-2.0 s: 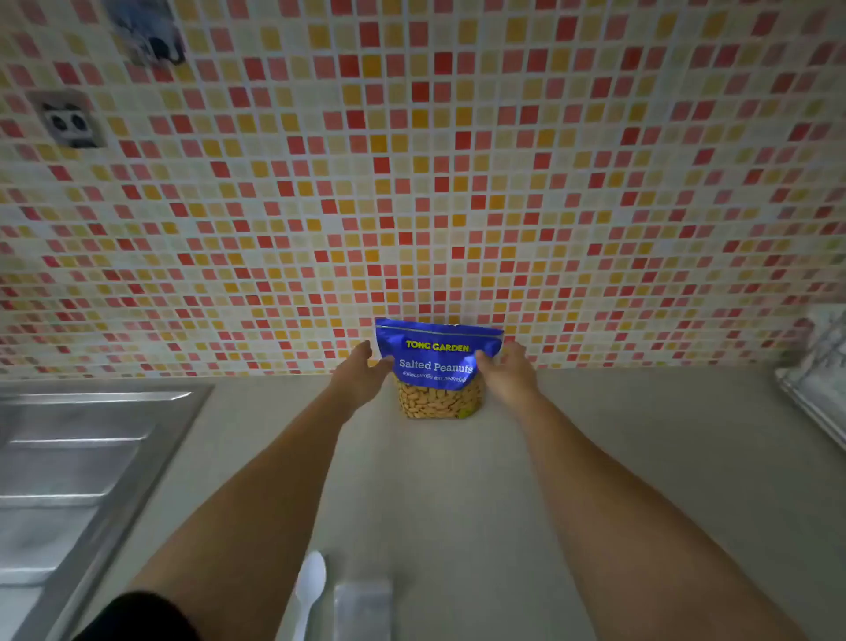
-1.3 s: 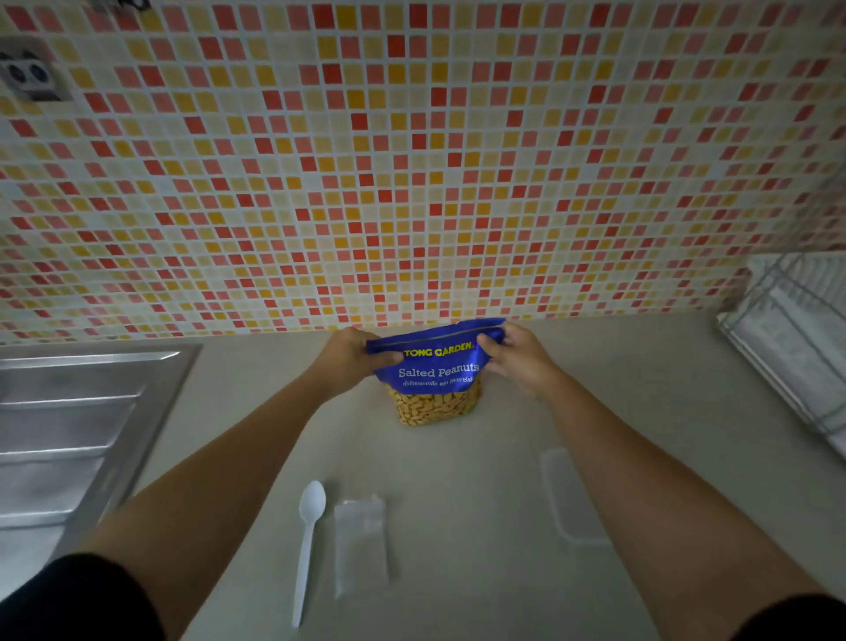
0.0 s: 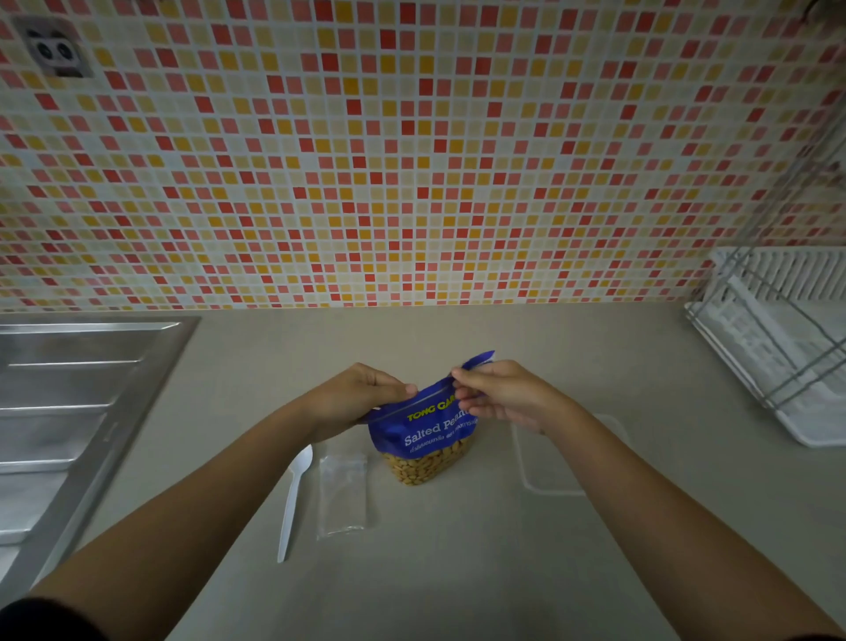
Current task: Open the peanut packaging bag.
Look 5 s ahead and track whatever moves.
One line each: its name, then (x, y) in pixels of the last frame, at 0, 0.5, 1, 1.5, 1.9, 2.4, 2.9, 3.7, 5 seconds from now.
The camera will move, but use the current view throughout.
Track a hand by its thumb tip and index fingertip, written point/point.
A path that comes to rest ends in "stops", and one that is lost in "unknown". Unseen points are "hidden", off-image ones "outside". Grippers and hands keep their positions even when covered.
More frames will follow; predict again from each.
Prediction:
blue salted peanuts pouch: (426, 428) (425, 430) (426, 428) (425, 429) (427, 432) (428, 434) (425, 433) (429, 421) (431, 411)
left hand: (414, 390)/(419, 407) (446, 379)/(440, 391) (429, 384)/(427, 390) (423, 375)/(428, 382) (428, 382)/(429, 383) (424, 374)/(424, 377) (426, 375)/(427, 370) (417, 346)/(417, 344) (337, 478)/(320, 469)
right hand: (451, 369)/(452, 384) (456, 381)/(457, 385) (446, 369)/(447, 388) (440, 367)/(443, 391) (444, 381)/(446, 391) (449, 380)/(450, 393) (449, 387)/(460, 374) (468, 407)/(458, 385) (444, 518)/(440, 495)

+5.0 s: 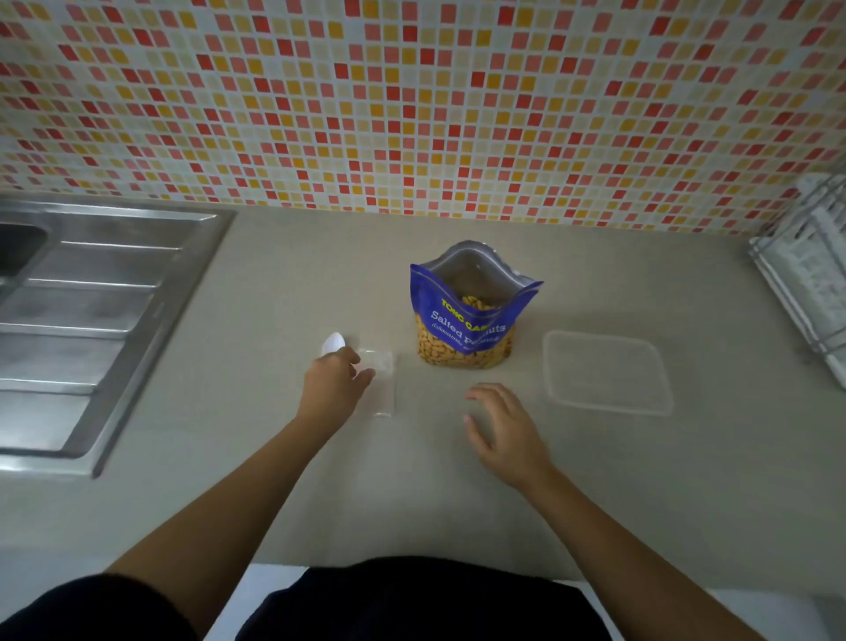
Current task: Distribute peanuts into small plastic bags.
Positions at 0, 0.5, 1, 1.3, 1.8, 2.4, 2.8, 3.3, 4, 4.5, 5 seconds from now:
white plastic spoon: (330, 348) (330, 348) (330, 348) (330, 348) (330, 348) (330, 348) (330, 348) (330, 348) (330, 348) (330, 348) (308, 359)
small clear plastic bag: (375, 383) (375, 383) (383, 383) (417, 397) (445, 425) (448, 408) (448, 396) (459, 377) (453, 384) (453, 385) (459, 382)
left hand: (370, 368)/(353, 359) (360, 394)/(344, 374) (372, 385)/(375, 383) (396, 403)/(396, 401) (413, 388)/(417, 376) (421, 393)/(426, 372) (405, 377)/(420, 361) (411, 366)/(423, 359) (426, 371)/(411, 343) (361, 347)/(356, 357) (313, 366)/(313, 375)
right hand: (470, 411)/(467, 392) (446, 440)/(458, 392) (451, 422)/(461, 394) (442, 398)/(448, 388) (444, 402)/(441, 396) (455, 401)/(462, 369) (469, 405)/(479, 363) (492, 387)/(498, 349) (424, 411)/(448, 348) (430, 399)/(444, 351) (438, 394)/(456, 344)

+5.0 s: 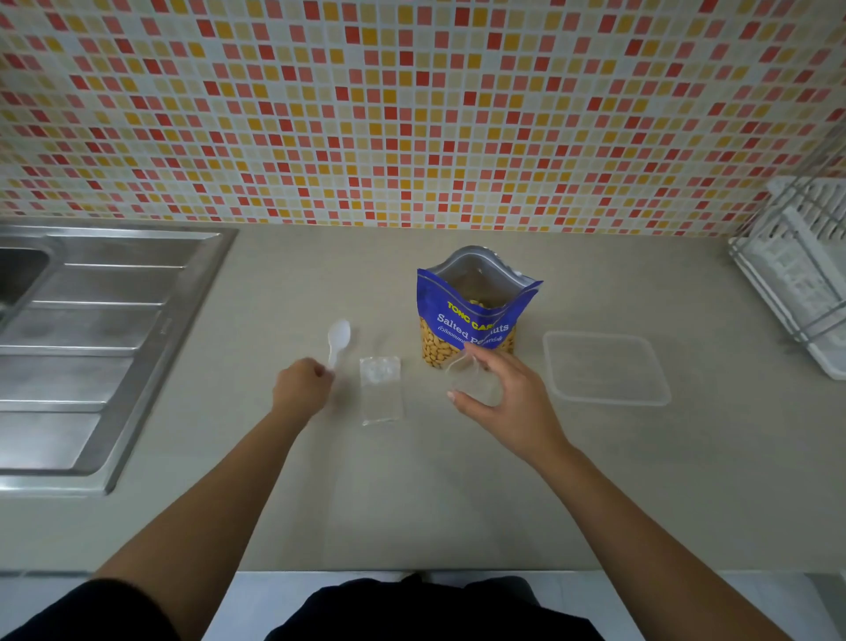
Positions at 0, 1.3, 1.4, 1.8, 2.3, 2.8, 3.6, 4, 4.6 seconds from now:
white plastic spoon: (333, 357) hidden hidden (497, 281) (491, 256) (471, 257) (482, 219) (529, 174) hidden
small clear plastic bag: (469, 379) (536, 301) (538, 301) (536, 309) (537, 299) (531, 296) (518, 285) (524, 279) (529, 288)
left hand: (323, 375)/(322, 384) (475, 264)/(465, 256) (471, 269)/(462, 257) (471, 273)/(462, 277) (446, 253)/(454, 255) (412, 245)/(425, 255) (435, 190)/(442, 202) (511, 109)/(510, 122) (473, 271)/(465, 259)
right hand: (449, 393)/(464, 344) (517, 309)/(541, 271) (518, 309)/(541, 272) (517, 318)/(539, 282) (515, 308)/(538, 270) (511, 305)/(534, 265) (495, 290)/(520, 253) (507, 273)/(531, 243) (516, 282)/(533, 257)

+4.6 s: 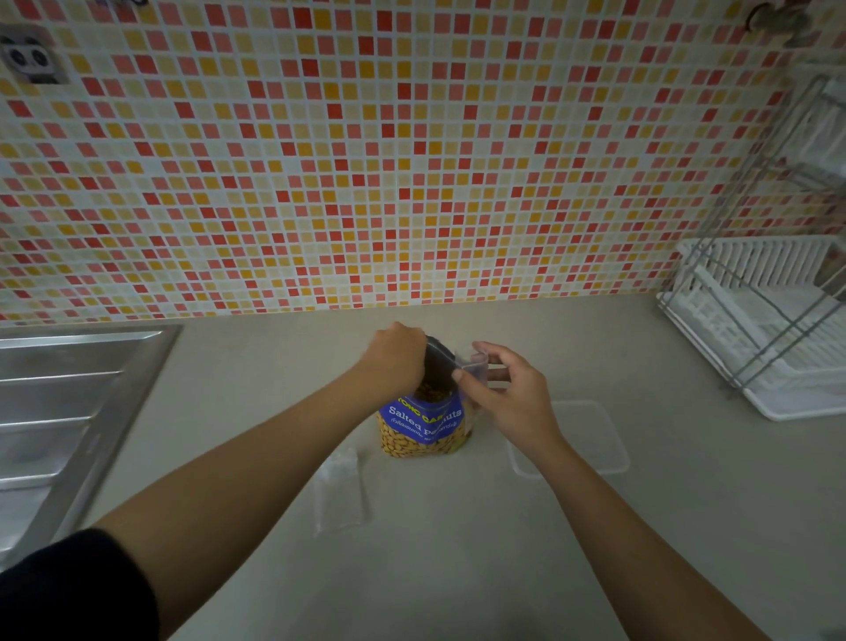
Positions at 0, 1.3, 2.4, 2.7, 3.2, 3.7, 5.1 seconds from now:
white plastic spoon: hidden (390, 364) (409, 299) (399, 365) (386, 367) stops
small clear plastic bag: (473, 374) (466, 375) (465, 369) (475, 368) (475, 358) (476, 364) (546, 548)
left hand: (419, 360)/(410, 346) (344, 333)/(356, 343) (383, 245)/(385, 252) (385, 324)/(385, 326) (387, 344)/(379, 330) (463, 400)/(461, 384) (385, 496)/(391, 511)
right hand: (459, 371)/(474, 342) (443, 381)/(462, 342) (439, 369)/(462, 337) (455, 357)/(475, 335) (464, 333)/(483, 319) (469, 330)/(484, 316) (460, 477)/(465, 480)

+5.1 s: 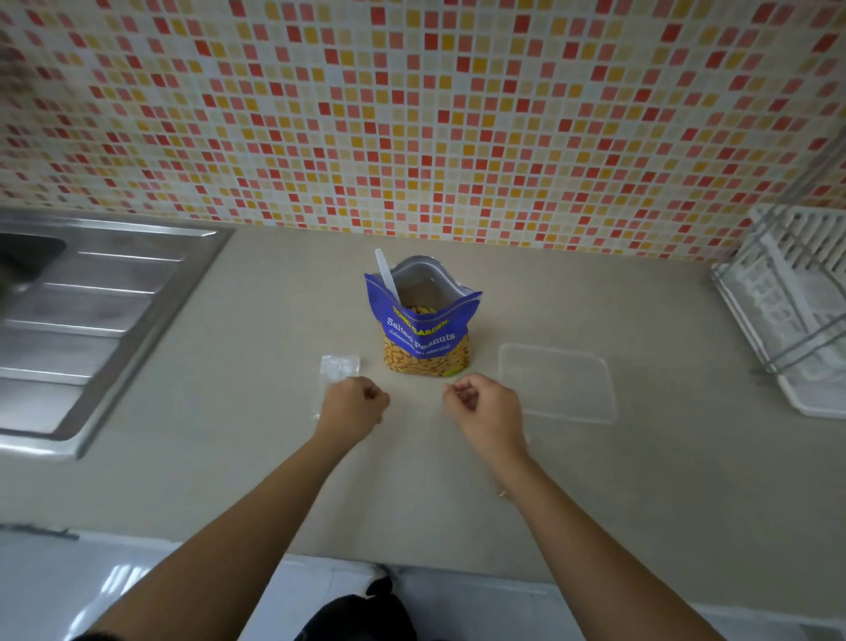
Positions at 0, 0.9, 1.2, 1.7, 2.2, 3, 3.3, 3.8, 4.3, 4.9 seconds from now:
small clear plastic bag: (338, 373) (337, 386) (332, 383) (356, 393) (386, 415) (382, 405) (381, 395) (375, 388) (385, 395) (393, 396)
left hand: (373, 395)/(376, 407) (328, 389)/(319, 393) (324, 371)/(318, 376) (334, 369)/(341, 374) (357, 393)/(369, 394) (363, 389)/(358, 399) (360, 385)/(362, 387) (340, 383)/(348, 388) (364, 384)/(371, 385) (378, 383)/(379, 388)
right hand: (441, 391)/(446, 395) (362, 436)/(385, 408) (377, 399)/(386, 396) (376, 399)/(376, 389) (398, 403)/(410, 381) (390, 404)/(403, 370) (399, 397)/(404, 360) (390, 390)/(407, 353) (361, 422)/(391, 354) (375, 409)/(393, 365)

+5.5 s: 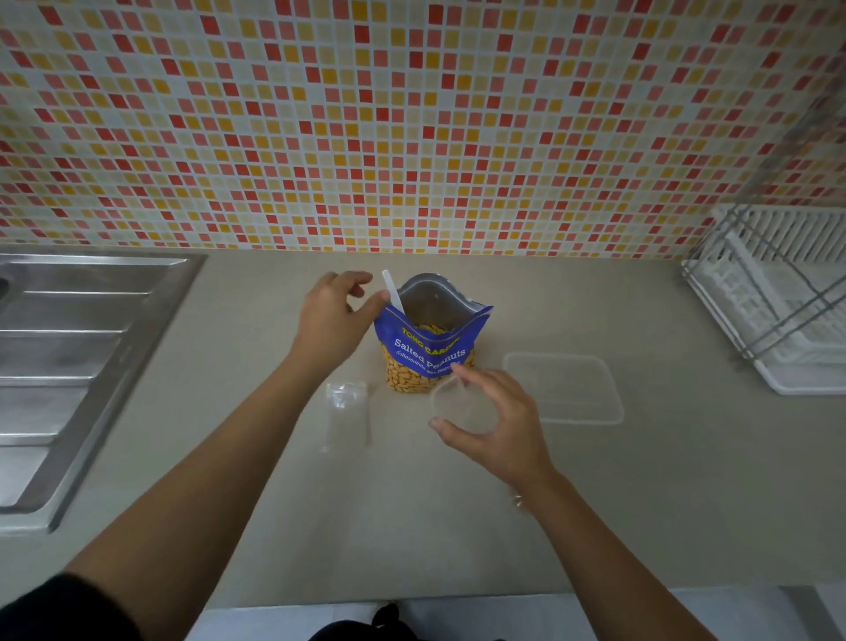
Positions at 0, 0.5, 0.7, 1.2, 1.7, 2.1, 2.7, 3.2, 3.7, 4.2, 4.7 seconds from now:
white plastic spoon: (393, 292) (407, 278) (409, 283) (415, 297) (420, 310) (404, 300) (399, 271) (453, 245) (419, 300) (433, 317) (426, 304)
small clear plastic bag: (460, 404) (477, 357) (473, 344) (469, 339) (472, 336) (478, 321) (457, 310) (475, 302) (490, 316) (496, 315) (497, 313)
left hand: (382, 289)/(369, 278) (409, 280)/(407, 275) (413, 292)/(407, 282) (426, 294)/(416, 286) (400, 276)/(408, 285) (360, 266)/(373, 277) (361, 229)/(371, 239) (453, 176)/(455, 191) (420, 271)/(417, 267) (424, 280)/(418, 284) (393, 276)/(405, 281)
right hand: (435, 416)/(453, 366) (452, 362)/(474, 321) (448, 348)/(469, 309) (452, 340)/(467, 306) (455, 338)/(469, 301) (448, 328)/(469, 291) (429, 319)/(451, 284) (443, 294)/(465, 268) (470, 304)/(489, 282) (483, 303)/(498, 279) (484, 299)/(502, 274)

